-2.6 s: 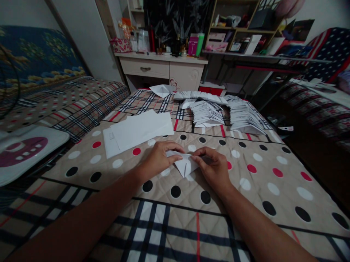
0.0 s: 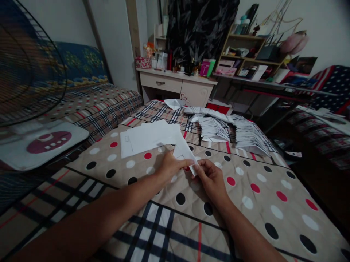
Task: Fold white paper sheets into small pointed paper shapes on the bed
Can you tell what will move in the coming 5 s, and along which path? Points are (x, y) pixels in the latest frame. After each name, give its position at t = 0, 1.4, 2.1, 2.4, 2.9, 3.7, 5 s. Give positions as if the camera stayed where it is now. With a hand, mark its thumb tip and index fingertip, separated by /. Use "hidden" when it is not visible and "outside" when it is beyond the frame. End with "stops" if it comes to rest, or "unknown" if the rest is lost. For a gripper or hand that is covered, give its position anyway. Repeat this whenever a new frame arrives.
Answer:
folded white paper: (184, 151) (179, 164) (186, 157) (186, 157) (184, 158) (190, 177) (198, 170)
left hand: (194, 161)/(187, 157) (173, 138)/(173, 145) (190, 155)/(186, 146) (188, 155)/(187, 146) (184, 160)/(187, 145) (190, 165)/(196, 153) (190, 172)/(193, 172)
right hand: (194, 165)/(195, 168) (193, 174)/(196, 179) (198, 174)/(196, 175) (198, 174)/(196, 174) (195, 176)/(194, 177) (192, 176)/(195, 162) (203, 170)/(207, 158)

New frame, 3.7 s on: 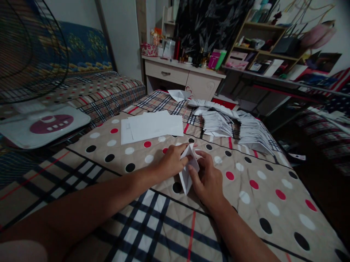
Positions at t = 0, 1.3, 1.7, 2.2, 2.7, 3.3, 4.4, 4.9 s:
folded white paper: (188, 167) (197, 162) (200, 167) (198, 154) (197, 159) (198, 160) (197, 165) (200, 167)
left hand: (190, 156)/(197, 145) (189, 164)/(192, 164) (190, 167)/(190, 169) (190, 158)/(194, 161) (194, 160)/(194, 158) (193, 160)/(197, 154) (195, 159)/(198, 162) (202, 164)/(200, 163)
right hand: (190, 166)/(195, 153) (202, 162)/(207, 150) (202, 164)/(206, 150) (209, 157)/(208, 150) (206, 160)/(204, 158) (206, 157)/(203, 158) (201, 158)/(203, 165) (209, 160)/(204, 170)

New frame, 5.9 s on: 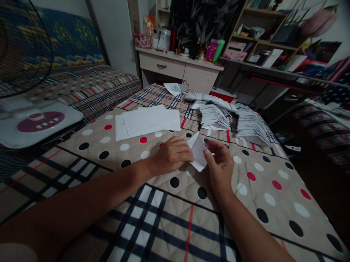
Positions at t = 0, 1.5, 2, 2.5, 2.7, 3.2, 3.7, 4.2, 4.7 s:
folded white paper: (197, 152) (187, 149) (182, 150) (184, 160) (184, 166) (193, 156) (193, 158) (192, 161) (191, 164)
left hand: (190, 156)/(192, 162) (187, 141)/(188, 132) (185, 142)/(182, 134) (190, 148)/(194, 144) (193, 156)/(198, 148) (193, 158)/(196, 138) (199, 162)/(200, 141) (191, 152)/(194, 151) (192, 150)/(193, 152)
right hand: (205, 150)/(208, 144) (196, 160)/(191, 161) (193, 170)/(188, 162) (195, 155)/(190, 152) (192, 160)/(187, 151) (201, 151)/(200, 155) (202, 151)/(201, 157) (199, 152)/(195, 157) (194, 152)/(194, 160)

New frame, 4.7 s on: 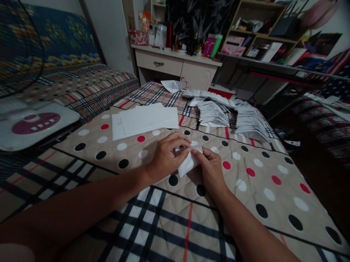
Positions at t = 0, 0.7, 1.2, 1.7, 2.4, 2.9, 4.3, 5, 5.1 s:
folded white paper: (189, 162) (188, 163) (192, 149) (195, 153) (191, 159) (191, 163) (184, 147) (192, 141) (194, 141)
left hand: (189, 148)/(191, 149) (196, 158)/(193, 150) (194, 152)/(190, 152) (192, 152)/(190, 152) (192, 152)/(190, 153) (194, 154)/(191, 157) (179, 129)/(176, 144) (188, 140)/(184, 152) (187, 139)/(183, 151)
right hand: (192, 150)/(192, 158) (200, 148)/(198, 161) (206, 147)/(199, 143) (200, 148)/(197, 144) (197, 150)/(197, 149) (197, 151)/(199, 154) (190, 154)/(195, 163) (200, 149)/(200, 152) (201, 149)/(201, 152)

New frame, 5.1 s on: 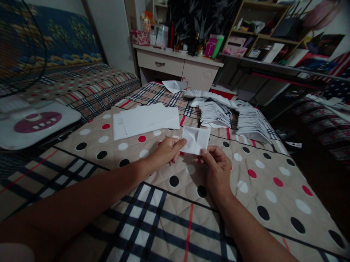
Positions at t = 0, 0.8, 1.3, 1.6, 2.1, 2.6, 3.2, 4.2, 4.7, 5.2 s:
folded white paper: (195, 141) (178, 166) (191, 168) (191, 167) (192, 156) (190, 156) (190, 156) (189, 159) stops
left hand: (189, 139)/(184, 152) (194, 141)/(175, 153) (173, 121)/(161, 136) (192, 163)/(189, 155) (189, 155)/(190, 143) (185, 156)/(190, 142) (185, 156)/(190, 144) (184, 154)/(186, 153) (180, 152)/(184, 158) (178, 154)/(183, 160)
right hand: (203, 149)/(202, 153) (185, 165)/(193, 173) (201, 165)/(208, 171) (200, 158)/(205, 163) (197, 151)/(201, 143) (194, 156)/(197, 145) (194, 157)/(198, 144) (199, 159)/(196, 156) (201, 163)/(193, 164) (201, 167)/(193, 169)

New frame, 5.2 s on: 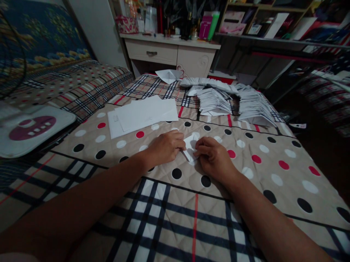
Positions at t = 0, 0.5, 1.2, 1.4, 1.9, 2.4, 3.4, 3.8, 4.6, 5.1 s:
left hand: (179, 146)/(184, 152) (187, 150)/(185, 144) (187, 146)/(182, 146) (183, 140)/(183, 141) (179, 139)/(186, 139) (182, 147)/(186, 149) (187, 141)/(183, 144) (186, 142)/(182, 144) (185, 143)/(181, 143) (184, 144)/(179, 142)
right hand: (203, 157)/(195, 160) (193, 152)/(198, 155) (196, 149)/(199, 152) (199, 146)/(198, 150) (207, 146)/(202, 144) (207, 151)/(200, 152) (198, 142)/(201, 146) (197, 141)/(200, 145) (196, 142)/(200, 143) (196, 143)/(199, 139)

